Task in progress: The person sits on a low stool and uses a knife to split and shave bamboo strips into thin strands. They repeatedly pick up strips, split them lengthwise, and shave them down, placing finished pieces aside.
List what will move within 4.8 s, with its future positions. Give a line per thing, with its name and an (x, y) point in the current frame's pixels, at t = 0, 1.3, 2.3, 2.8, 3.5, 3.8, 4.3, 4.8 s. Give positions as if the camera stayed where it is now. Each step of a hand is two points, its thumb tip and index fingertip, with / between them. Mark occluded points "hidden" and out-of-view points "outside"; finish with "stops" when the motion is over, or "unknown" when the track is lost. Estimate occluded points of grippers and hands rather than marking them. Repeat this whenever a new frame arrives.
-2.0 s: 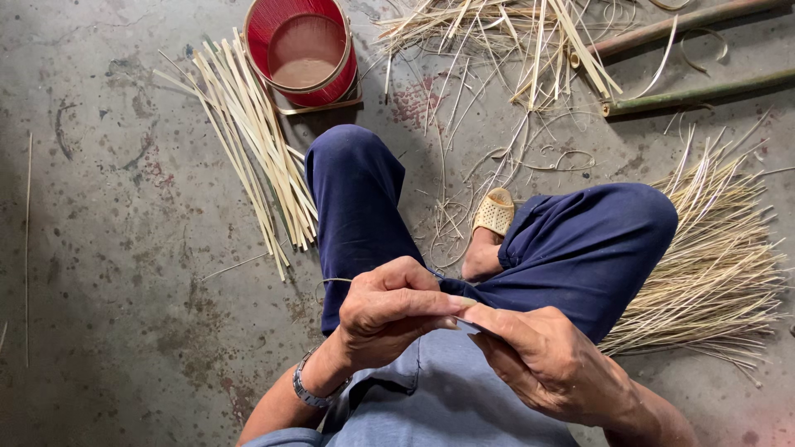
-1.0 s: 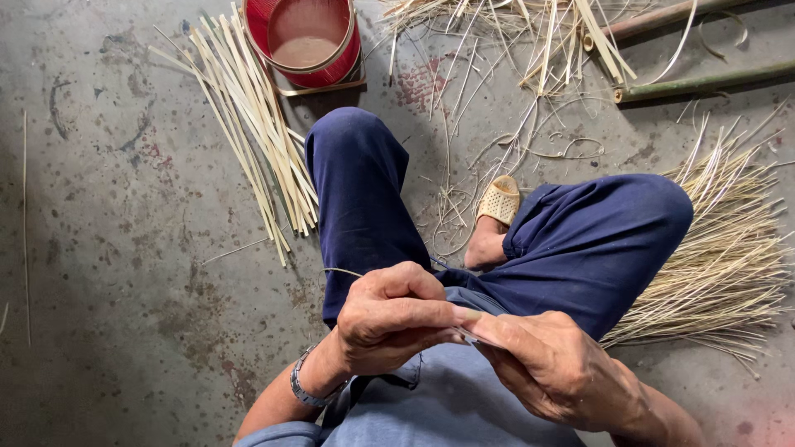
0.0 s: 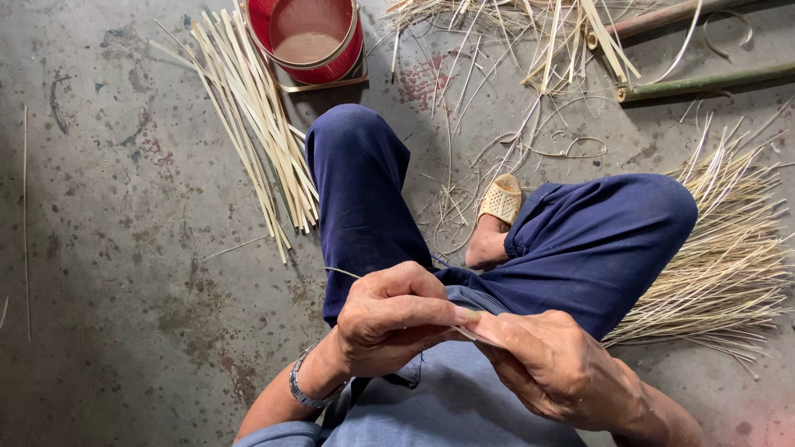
dark knife with wooden handle: (475, 337) (449, 339) (479, 286) (474, 280) (530, 296) (542, 293) (656, 280) (718, 191)
thin bamboo strip: (385, 287) (389, 311) (390, 275) (364, 262) (411, 235) (426, 226) (568, 158) (590, 139)
left hand: (460, 335)/(460, 313) (442, 341)/(433, 324) (453, 294)/(442, 216) (462, 290)/(450, 205) (454, 241)/(451, 227) (480, 239)/(475, 202) (567, 161)/(558, 156) (554, 72)/(556, 66)
right hand: (486, 353)/(470, 324) (467, 344)/(478, 349) (470, 303)/(453, 280) (465, 300)/(448, 279) (516, 243)/(496, 230) (536, 227)/(513, 214) (717, 209)/(663, 140) (712, 115)/(673, 107)

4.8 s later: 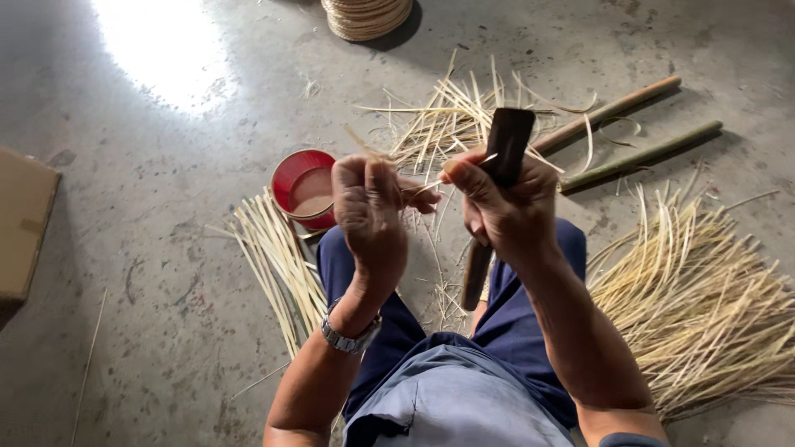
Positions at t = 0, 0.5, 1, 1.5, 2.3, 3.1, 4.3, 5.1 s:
dark knife with wooden handle: (493, 205) (452, 212) (451, 210) (417, 219) (435, 215) (404, 226) (408, 260) (423, 278)
thin bamboo strip: (416, 192) (384, 210) (359, 221) (353, 218) (343, 237) (354, 244) (360, 269) (382, 294)
left hand: (381, 166)/(389, 164) (380, 224)/(382, 209) (313, 212)/(332, 207) (350, 221)/(367, 206) (306, 246)/(317, 236) (359, 271)/(375, 260) (360, 287)/(375, 288) (348, 298)/(370, 284)
right hand: (461, 169)/(452, 170) (423, 179)/(414, 183) (426, 179)/(416, 178) (381, 211)/(377, 197) (413, 185)/(407, 186) (365, 220)/(364, 223) (373, 258)/(369, 260) (389, 275)/(385, 279)

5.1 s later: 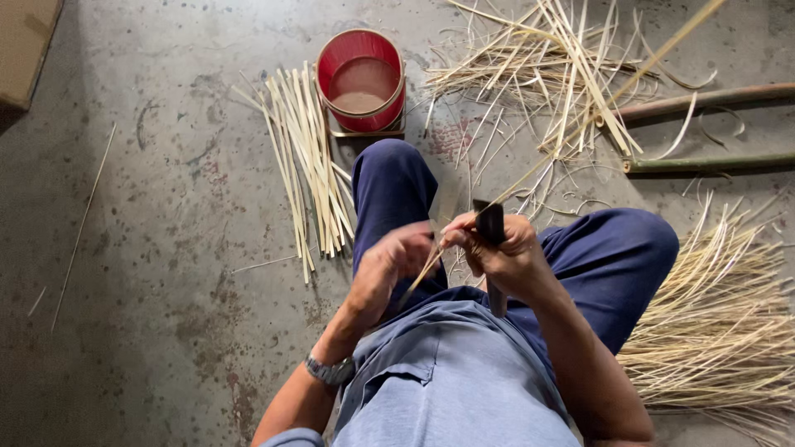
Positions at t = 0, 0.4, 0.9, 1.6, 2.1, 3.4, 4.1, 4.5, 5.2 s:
dark knife with wooden handle: (493, 251) (530, 246) (518, 256) (528, 278) (515, 278) (556, 274) (724, 341) (613, 369) hidden
thin bamboo strip: (437, 252) (440, 246) (461, 227) (450, 284) (409, 250) (544, 196) outside hidden hidden
left hand: (397, 245)/(422, 236) (416, 251)/(432, 254) (448, 239)/(453, 243) (418, 247)/(428, 260) (397, 234)/(407, 244) (493, 258)/(495, 260) (513, 244)/(513, 232) (474, 249)/(465, 246) (461, 225)/(445, 226)
right hand: (456, 236)/(448, 239) (497, 228)/(486, 228) (483, 240)/(475, 232) (487, 271)/(484, 269) (470, 287)/(466, 262) (533, 235)/(526, 222) (732, 295)/(731, 301) (605, 313)/(598, 332) (570, 214)/(558, 232)

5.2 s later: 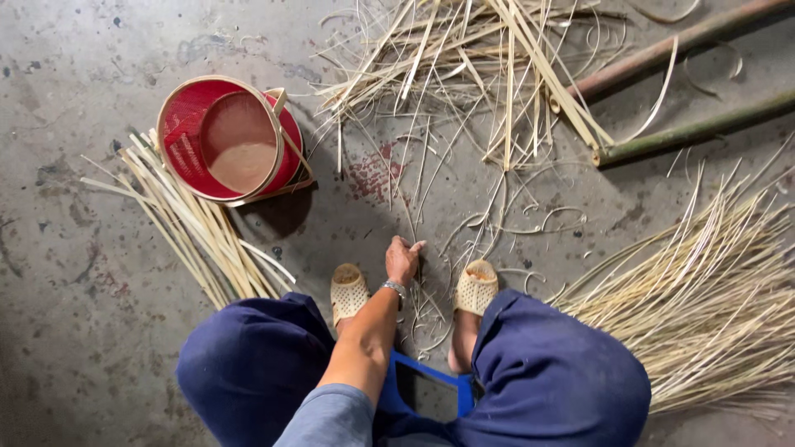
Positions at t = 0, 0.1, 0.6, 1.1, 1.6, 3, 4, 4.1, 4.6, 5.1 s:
thin bamboo strip: (405, 214) (405, 214) (400, 214) (675, 289) hidden outside outside outside (340, 393) outside
left hand: (425, 238)/(408, 243) (427, 241)/(410, 246) (417, 247)/(411, 242) (508, 386)/(517, 376) outside outside outside outside (210, 402)/(232, 382) (368, 425)/(365, 407)
right hand: (550, 239)/(538, 263) (553, 238)/(540, 262) (599, 285)/(579, 315) (749, 415)/(764, 372) outside outside outside outside outside outside

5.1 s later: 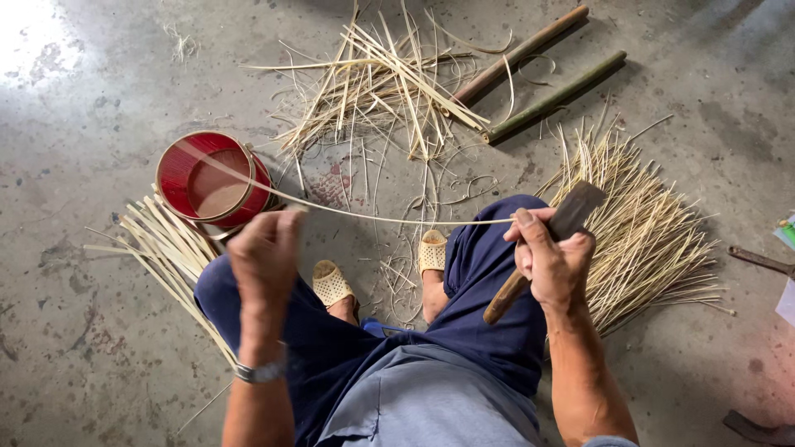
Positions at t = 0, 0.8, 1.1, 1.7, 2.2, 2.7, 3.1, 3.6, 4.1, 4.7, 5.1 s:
dark knife with wooden handle: (544, 252) (521, 294) (473, 310) (430, 324) (428, 324) (428, 328) (430, 338) (431, 343) (425, 365) (419, 364) (418, 347)
thin bamboo strip: (342, 212) (443, 275) (433, 297) (414, 313) (413, 312) (416, 319) (416, 328) (415, 331) (333, 311) (331, 322) (396, 342)
left hand: (296, 207)/(295, 208) (445, 283)/(450, 268) (432, 318)/(429, 298) (417, 337)/(411, 315) (417, 335)/(411, 312) (420, 340)/(414, 317) (421, 345)/(414, 323) (420, 356)/(414, 331) (412, 375)/(399, 353) (406, 368)/(397, 356) (409, 353)/(400, 320)
right hand: (525, 215)/(519, 221) (513, 277)/(490, 271) (470, 325)/(462, 308) (439, 345)/(420, 311) (436, 343)/(416, 306) (441, 352)/(428, 323) (448, 363)/(441, 340) (448, 369)/(443, 350) (443, 379)/(450, 370) (446, 379)/(452, 372) (440, 369)/(434, 349)

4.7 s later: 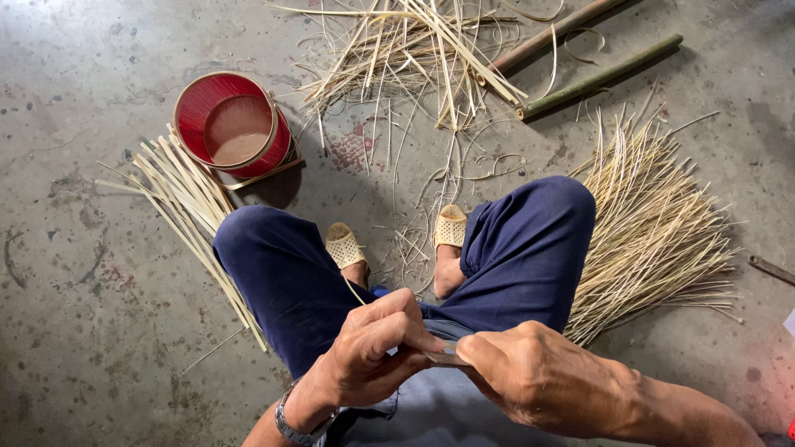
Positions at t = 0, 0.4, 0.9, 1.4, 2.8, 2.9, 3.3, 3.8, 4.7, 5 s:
dark knife with wooden handle: (450, 354) (450, 337) (466, 309) (488, 300) (468, 281) (466, 278) (463, 267) (470, 268) (458, 233) (462, 231)
thin bamboo strip: (363, 302) (429, 329) (423, 300) (432, 285) (309, 283) (310, 278) (306, 273) (315, 283) (387, 213) (385, 217)
left hand: (440, 359)/(432, 346) (443, 343)/(437, 308) (447, 318)/(428, 243) (454, 311)/(441, 246) (429, 186)/(408, 160) (414, 181)/(396, 158) (371, 175)/(358, 159) (386, 216)/(388, 202) (385, 220)/(388, 213) (376, 217)/(381, 206)
right hand: (476, 373)/(485, 367) (471, 361)/(468, 341) (471, 334)/(455, 295) (473, 312)/(460, 284) (437, 218)/(430, 201) (435, 214)/(429, 200) (436, 208)/(429, 196) (443, 211)/(434, 199) (438, 185)/(430, 189) (452, 176)/(444, 181)

